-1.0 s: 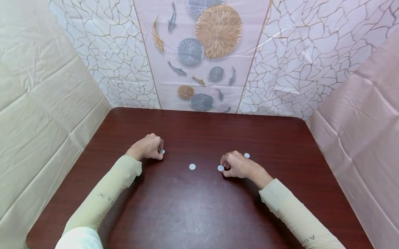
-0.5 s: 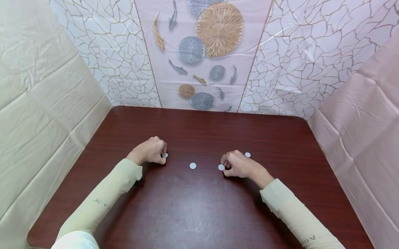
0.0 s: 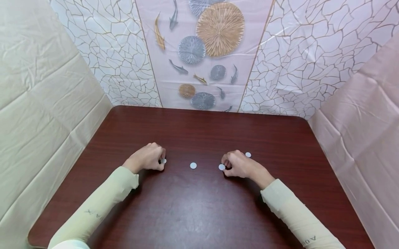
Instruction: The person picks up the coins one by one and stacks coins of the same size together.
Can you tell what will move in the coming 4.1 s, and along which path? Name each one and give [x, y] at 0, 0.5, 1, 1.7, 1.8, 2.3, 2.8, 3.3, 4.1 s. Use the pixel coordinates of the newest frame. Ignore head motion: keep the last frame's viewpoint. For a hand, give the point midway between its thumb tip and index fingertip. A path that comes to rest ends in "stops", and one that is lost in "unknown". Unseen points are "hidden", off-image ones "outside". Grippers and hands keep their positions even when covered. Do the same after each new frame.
right hand: [227, 167] [227, 168] [228, 167] [247, 158] [249, 157] stops

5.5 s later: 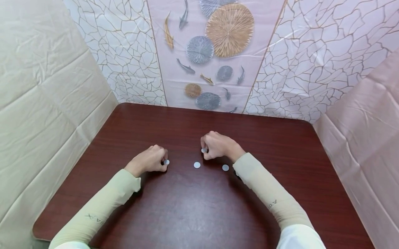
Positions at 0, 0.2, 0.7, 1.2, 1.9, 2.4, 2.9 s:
small silver coin: [204, 150] [197, 152] [180, 158] [171, 161] [166, 162] stops
right hand: [209, 151] [202, 152] [187, 158] [178, 162] [173, 163] stops

